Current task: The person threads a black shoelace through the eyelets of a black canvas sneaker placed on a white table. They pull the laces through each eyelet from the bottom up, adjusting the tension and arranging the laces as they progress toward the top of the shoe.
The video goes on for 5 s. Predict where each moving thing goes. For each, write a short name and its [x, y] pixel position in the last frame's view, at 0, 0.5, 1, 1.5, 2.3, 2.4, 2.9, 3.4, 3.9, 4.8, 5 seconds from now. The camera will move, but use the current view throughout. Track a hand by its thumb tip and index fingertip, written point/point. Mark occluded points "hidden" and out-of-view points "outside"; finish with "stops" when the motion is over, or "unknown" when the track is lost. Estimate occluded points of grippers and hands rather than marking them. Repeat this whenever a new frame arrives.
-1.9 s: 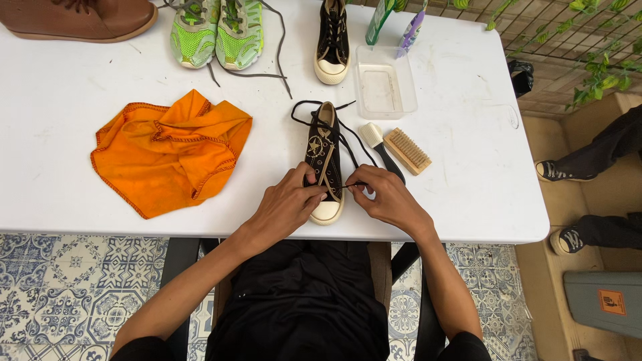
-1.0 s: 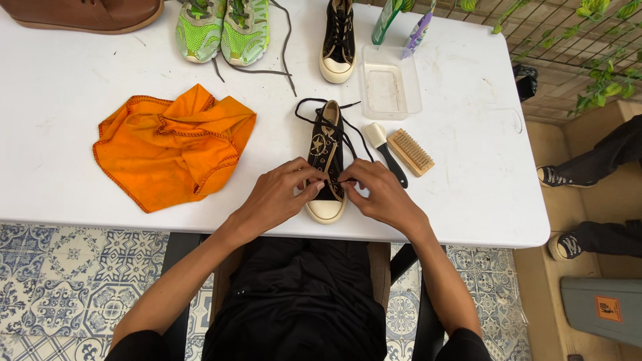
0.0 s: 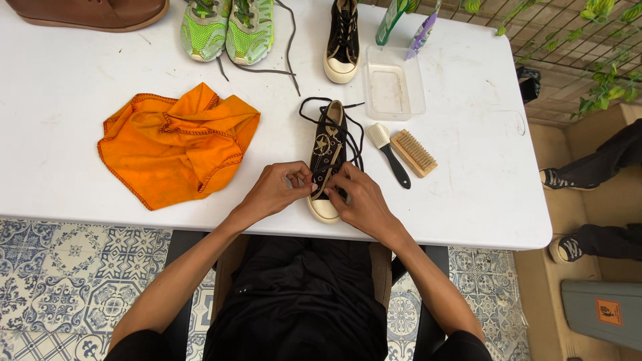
left hand: [313, 189]/[310, 187] [312, 190]/[309, 190] [323, 195]/[313, 184] [316, 196]/[310, 175] [328, 189]/[332, 183] [331, 186]/[336, 184] [327, 194]/[330, 195] [315, 181]/[318, 180] [319, 191]/[326, 182] [327, 201]/[323, 198] [330, 195]/[328, 192]
right hand: [328, 190]/[326, 190] [323, 189]/[321, 186] [324, 196]/[324, 190] [347, 186]/[344, 186] [341, 186]/[339, 186] [343, 181]/[341, 182] [337, 196]/[341, 186] stops

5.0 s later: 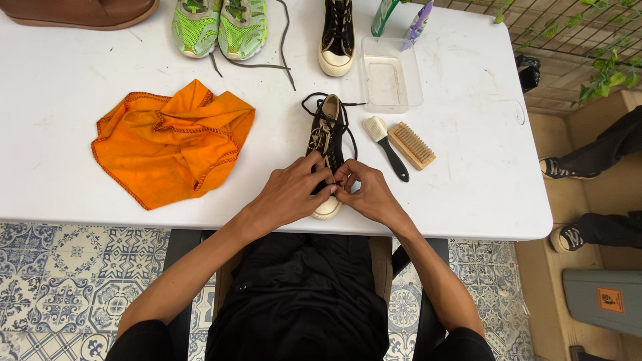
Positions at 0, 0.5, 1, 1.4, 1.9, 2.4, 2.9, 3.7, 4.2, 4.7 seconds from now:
black shoelace: [344, 128] [342, 130] [341, 129] [342, 130] [343, 131] [345, 135] [344, 139] [346, 147] [348, 157] [349, 179]
left hand: [326, 191]/[324, 188] [322, 195]/[315, 194] [318, 195]/[314, 195] [321, 190]/[319, 191] [321, 186]/[319, 189] [327, 189]/[325, 179] [326, 190]/[327, 175] [322, 189]/[325, 171] [323, 190]/[310, 179] [317, 196]/[303, 181]
right hand: [335, 192]/[337, 181] [335, 192]/[338, 182] [335, 191]/[337, 183] [339, 192]/[339, 182] [336, 191]/[337, 182] [350, 180]/[348, 180] [360, 178]/[362, 153] [378, 165]/[388, 155] [346, 172]/[346, 185] [451, 140]/[439, 147]

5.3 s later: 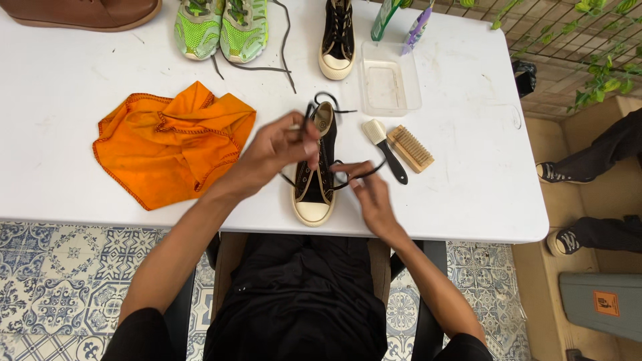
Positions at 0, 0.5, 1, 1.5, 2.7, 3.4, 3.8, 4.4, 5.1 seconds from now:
black shoelace: [331, 183] [331, 191] [280, 142] [335, 185] [332, 138] [301, 122] [303, 121] [313, 94] [333, 93]
left hand: [315, 146]/[319, 136] [292, 130]/[273, 87] [322, 195]/[309, 196] [315, 199]/[307, 206] outside [303, 157]/[297, 173] [311, 121]/[306, 128] [303, 67]/[309, 77] outside
right hand: [353, 179]/[345, 181] [383, 146]/[381, 146] [332, 189]/[335, 191] [391, 154]/[392, 158] [351, 42]/[352, 15] [311, 208]/[308, 188] [358, 119]/[360, 106] [345, 115]/[351, 98] outside

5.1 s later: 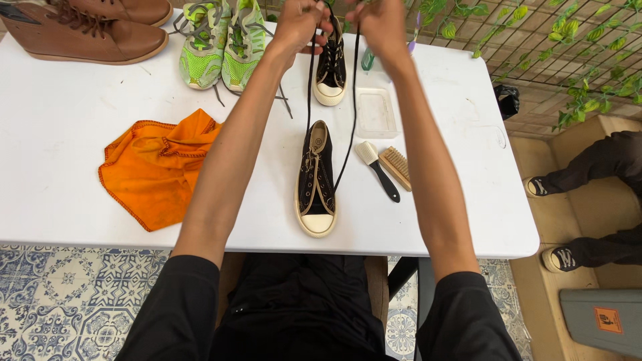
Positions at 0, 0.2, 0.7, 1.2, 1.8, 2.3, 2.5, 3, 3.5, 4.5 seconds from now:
black shoelace: [326, 115] [320, 117] [310, 129] [299, 138] [298, 152] [296, 157] stops
left hand: [320, 3]/[328, 16] [315, 51]/[323, 53] [309, 114]/[312, 120] [299, 80]/[315, 81] [299, 175]/[299, 178] [293, 187]/[296, 190] [292, 185]/[295, 186] [299, 192]/[297, 195] [309, 187]/[302, 191] [304, 190]/[302, 191]
right hand: [361, 17]/[353, 6] [337, 74]/[318, 62] [335, 97]/[324, 82] [308, 152]/[315, 134] [311, 160]/[316, 165] [309, 171]/[314, 176] [309, 171]/[314, 176] [316, 175]/[314, 181] [319, 192]/[317, 192] [316, 187]/[311, 184]

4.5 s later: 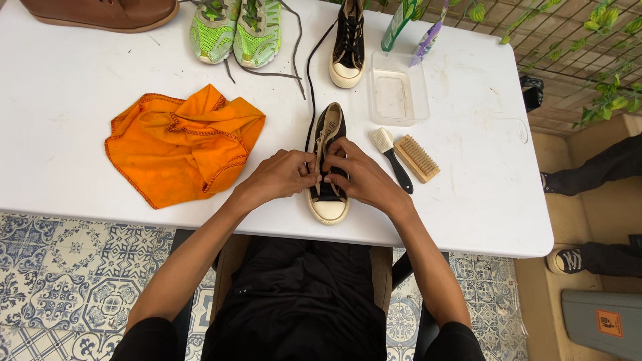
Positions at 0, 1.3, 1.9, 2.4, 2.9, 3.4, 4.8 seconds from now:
black shoelace: [309, 146] [321, 146] [327, 140] [329, 136] [326, 129] [328, 134] [360, 175]
left hand: [316, 181]/[314, 181] [317, 185]/[314, 187] [315, 183]/[313, 186] [314, 186]/[312, 189] [316, 184]/[313, 188] [320, 184]/[313, 191] [329, 194]/[336, 195]
right hand: [328, 178]/[323, 174] [333, 171]/[330, 171] [329, 151]/[331, 153] [339, 138]/[343, 142] [327, 136]/[339, 150] [331, 157]/[334, 159] [463, 63]/[447, 80]

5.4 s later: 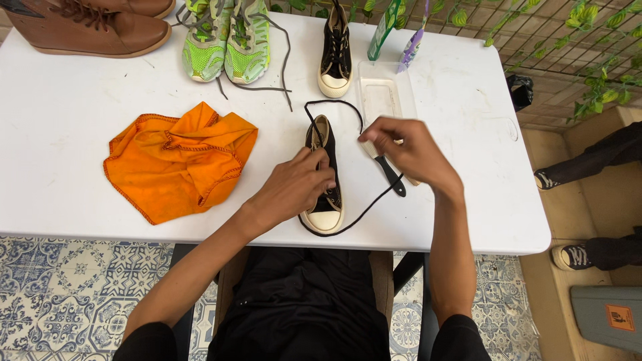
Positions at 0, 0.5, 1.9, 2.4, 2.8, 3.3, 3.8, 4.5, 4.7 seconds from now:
black shoelace: [351, 221] [349, 226] [321, 177] [308, 164] [309, 169] [318, 162] [318, 164] [324, 174] [325, 175]
left hand: [330, 183]/[329, 184] [320, 196]/[320, 195] [294, 166]/[291, 162] [225, 107]/[223, 108] [266, 130]/[274, 96] [314, 174]/[316, 172] [314, 182]/[323, 179] [323, 203]/[322, 197] [321, 187]/[325, 180]
right hand: [365, 133]/[362, 143] [347, 183]/[353, 187] [336, 192]/[346, 193] [338, 186]/[347, 196] [329, 191]/[341, 201] [332, 191]/[342, 200] [344, 203]/[344, 199] [345, 188]/[340, 192] [336, 179]/[333, 181]

